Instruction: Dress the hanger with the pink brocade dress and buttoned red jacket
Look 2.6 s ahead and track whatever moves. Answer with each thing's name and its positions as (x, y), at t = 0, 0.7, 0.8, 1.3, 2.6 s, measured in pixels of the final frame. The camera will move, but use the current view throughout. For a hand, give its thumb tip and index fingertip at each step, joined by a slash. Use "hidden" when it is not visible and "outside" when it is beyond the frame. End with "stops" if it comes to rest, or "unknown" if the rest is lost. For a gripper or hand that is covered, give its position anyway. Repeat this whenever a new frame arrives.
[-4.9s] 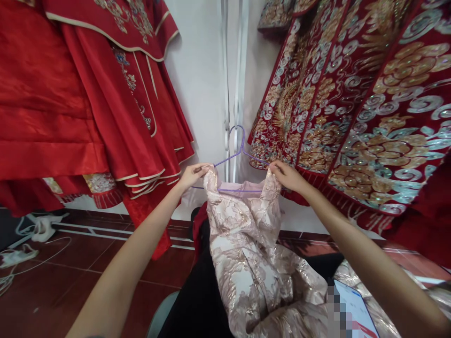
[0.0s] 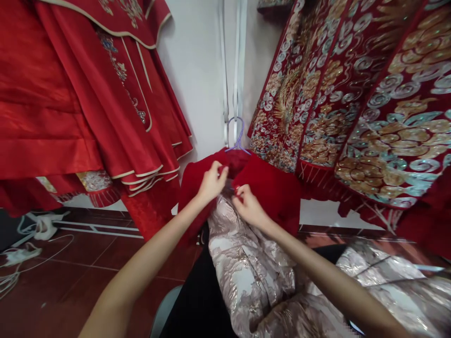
left hand: (225, 169)/(223, 172) (234, 191)/(232, 187) (235, 192)/(233, 188) (242, 193)/(240, 190) (244, 201)/(244, 188)
right hand: (238, 197)/(242, 194) (243, 195)/(241, 189) (244, 192)/(240, 187) (248, 186)/(240, 181) (243, 211)/(247, 184)

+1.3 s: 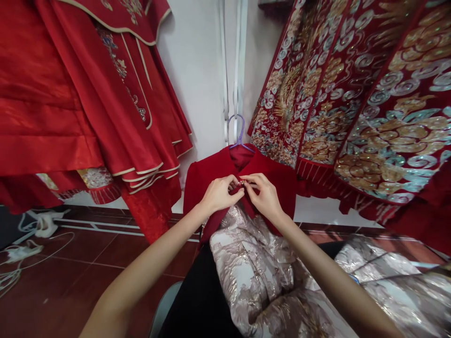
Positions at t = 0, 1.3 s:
right hand: (248, 183)/(240, 178) (243, 208)/(247, 181)

